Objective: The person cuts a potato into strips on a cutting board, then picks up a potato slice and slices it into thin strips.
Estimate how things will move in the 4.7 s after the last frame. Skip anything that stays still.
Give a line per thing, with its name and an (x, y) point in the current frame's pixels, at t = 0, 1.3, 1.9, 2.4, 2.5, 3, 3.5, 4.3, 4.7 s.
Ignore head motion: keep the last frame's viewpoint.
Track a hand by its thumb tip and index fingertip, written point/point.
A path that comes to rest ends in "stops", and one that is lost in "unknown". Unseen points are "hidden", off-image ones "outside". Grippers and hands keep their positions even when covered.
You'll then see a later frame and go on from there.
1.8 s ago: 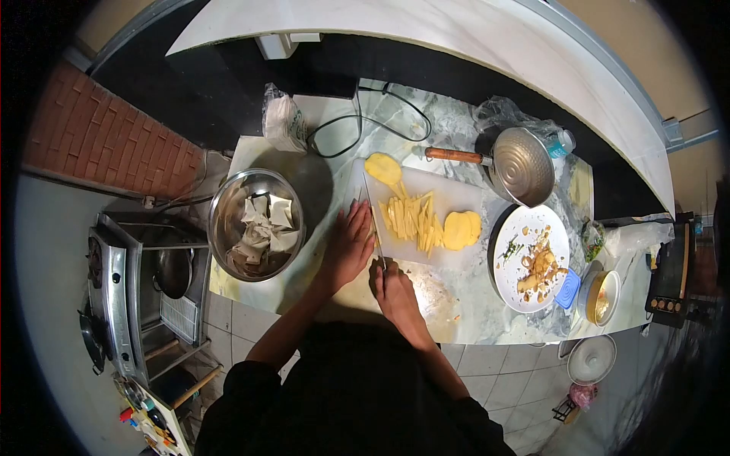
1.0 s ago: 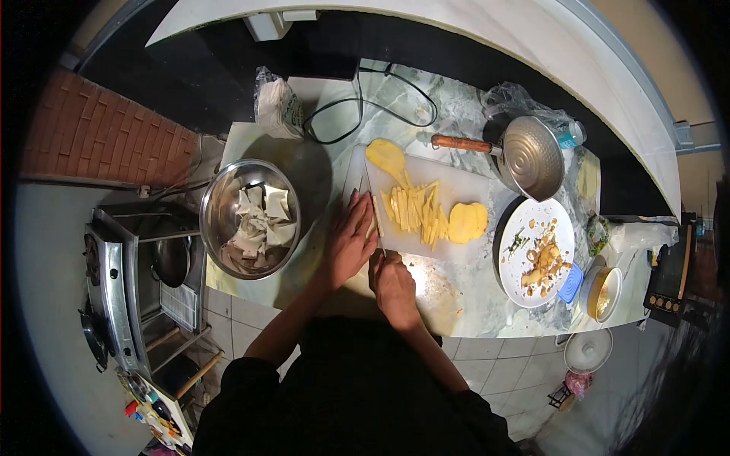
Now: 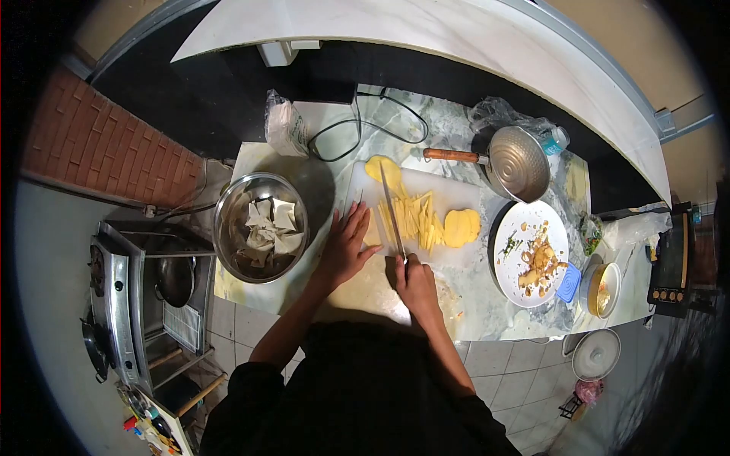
kitchen knife: (395, 225) (377, 233) (377, 231) (380, 224) (377, 225) (371, 226) (371, 226) (377, 228) (381, 221)
left hand: (378, 248)/(367, 212) (371, 240)/(371, 212) (369, 238)/(368, 207) (371, 237)/(366, 206) (370, 237)/(366, 206) (368, 237)/(365, 208) (366, 235)/(364, 205) (372, 236)/(366, 207) (372, 237)/(364, 207)
right hand: (400, 258)/(405, 261) (382, 266)/(387, 272) (383, 266)/(391, 272) (385, 259)/(390, 256) (380, 259)/(386, 256) (374, 260)/(382, 263) (372, 261)/(381, 263) (386, 262)/(393, 266) (384, 256)/(391, 258)

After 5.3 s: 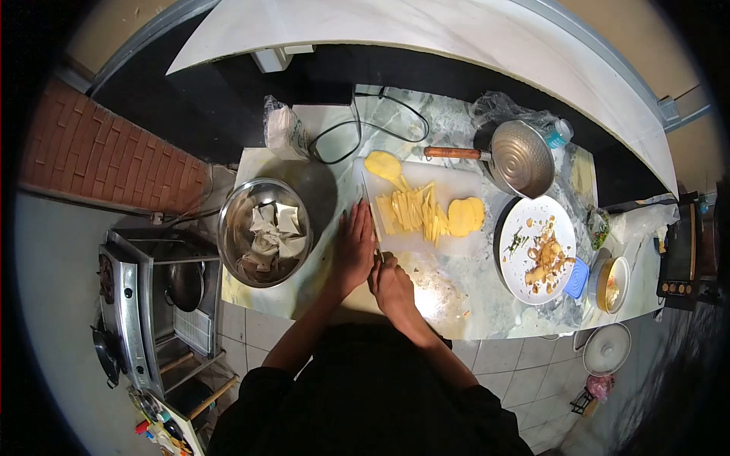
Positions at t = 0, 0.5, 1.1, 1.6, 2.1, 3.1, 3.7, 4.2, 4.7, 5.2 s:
left hand: (372, 238)/(368, 209) (371, 237)/(367, 209) (371, 234)/(366, 205) (367, 224)/(364, 209) stops
right hand: (378, 264)/(386, 260) (373, 256)/(384, 257) (390, 255)/(398, 257) (380, 262)/(385, 259) (379, 263)/(382, 262) (386, 260)/(394, 259) (378, 255)/(384, 253) stops

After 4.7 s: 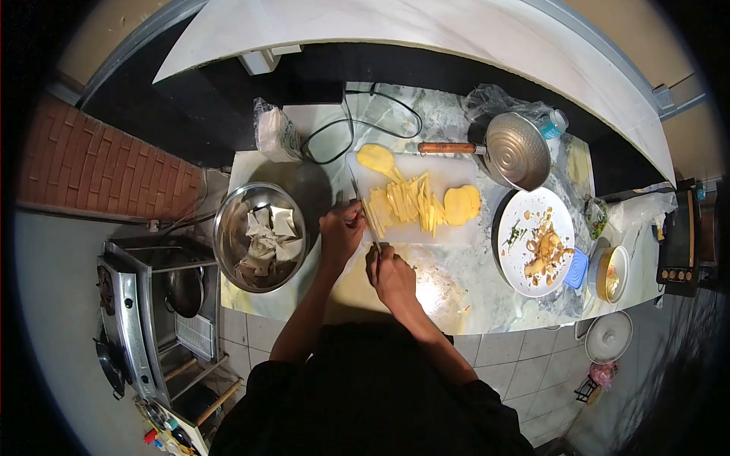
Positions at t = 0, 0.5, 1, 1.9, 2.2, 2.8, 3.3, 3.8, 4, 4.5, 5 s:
kitchen knife: (368, 220) (368, 220) (375, 226) (367, 221) (365, 218) (391, 210) (399, 213) (408, 217) (409, 214) (406, 218) (367, 231)
oval potato slice: (375, 158) (375, 158) (375, 158) (375, 158) (375, 158) (375, 158) (375, 158) (382, 157) (385, 157) (375, 143) (344, 183)
left hand: (363, 219)/(360, 204) (363, 218)/(359, 205) (360, 213)/(359, 203) (358, 213)/(360, 206) (360, 214)/(357, 207) (368, 206)/(367, 200) (365, 205)/(365, 195) (374, 167)/(384, 145) (379, 168)/(390, 149) (367, 146)/(371, 139) (337, 175)/(336, 170)
right hand: (376, 255)/(386, 254) (372, 255)/(384, 258) (381, 261)/(392, 264) (374, 253)/(384, 257) (372, 256)/(384, 256) (394, 250)/(399, 250) (409, 254)/(416, 248) (415, 256)/(421, 253) (417, 256)/(423, 253) (413, 261)/(419, 254) (381, 269)/(385, 267)

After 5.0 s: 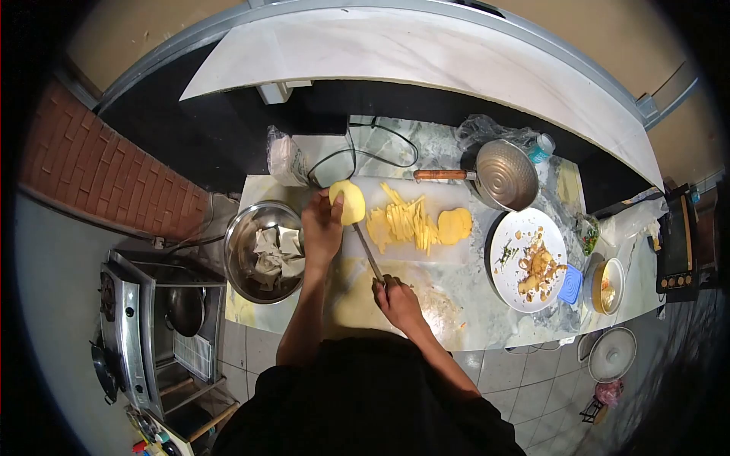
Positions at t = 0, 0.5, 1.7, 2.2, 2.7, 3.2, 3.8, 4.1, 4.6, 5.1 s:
kitchen knife: (367, 251) (375, 244) (383, 239) (377, 238) (375, 239) (375, 239) (380, 235) (375, 237) (373, 238) (379, 236)
oval potato slice: (347, 203) (356, 232) (365, 228) stops
left hand: (341, 195)/(340, 192) (348, 225)/(345, 219) (374, 242)/(361, 211) (368, 235)/(354, 212) (369, 233)/(355, 213) (369, 235)/(354, 215) (369, 229)/(355, 210) stops
right hand: (380, 286)/(384, 285) (383, 276)/(387, 278) (390, 275)/(396, 274) (384, 273)/(388, 268) (380, 273)/(389, 271) (380, 274)/(389, 278) (385, 268)/(391, 269) (380, 270)/(386, 268) (376, 274)/(386, 279) (384, 269)/(391, 272)

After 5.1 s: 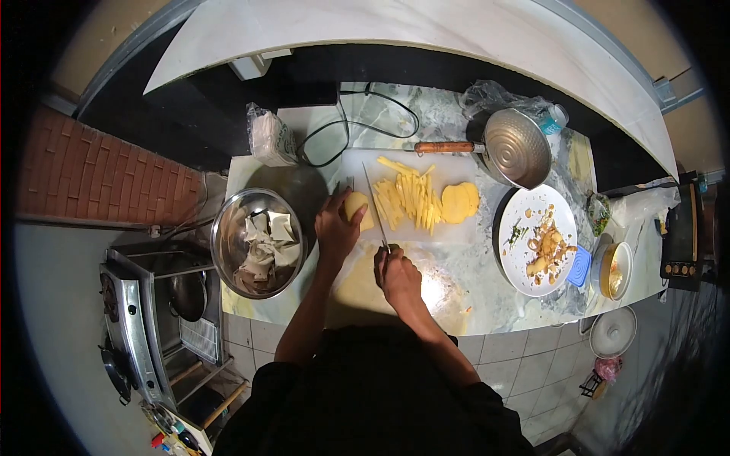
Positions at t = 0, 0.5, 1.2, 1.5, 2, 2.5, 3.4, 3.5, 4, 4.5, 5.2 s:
left hand: (365, 209)/(350, 191) (364, 208)/(351, 193) (364, 208)/(352, 194) (364, 207)/(352, 192) (363, 206)/(352, 193) (366, 209)/(355, 194) (364, 208)/(354, 196) (364, 207)/(353, 194) (364, 205)/(353, 194) (366, 205)/(354, 195) (368, 228)/(365, 204)

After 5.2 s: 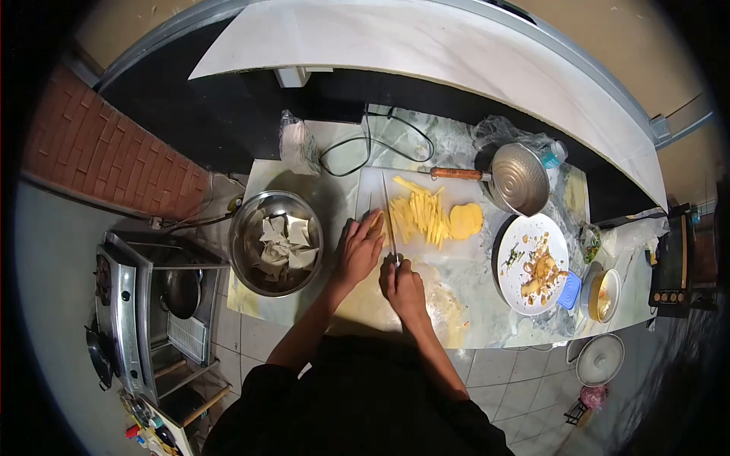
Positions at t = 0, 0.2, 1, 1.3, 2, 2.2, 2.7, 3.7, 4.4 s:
right hand: (391, 267)/(398, 262) (388, 269)/(395, 264) (383, 263)/(391, 272) (387, 263)/(396, 271) (383, 263)/(393, 269) (380, 264)/(390, 270) (380, 262)/(392, 269) (381, 263)/(389, 264) (372, 264)/(382, 269)

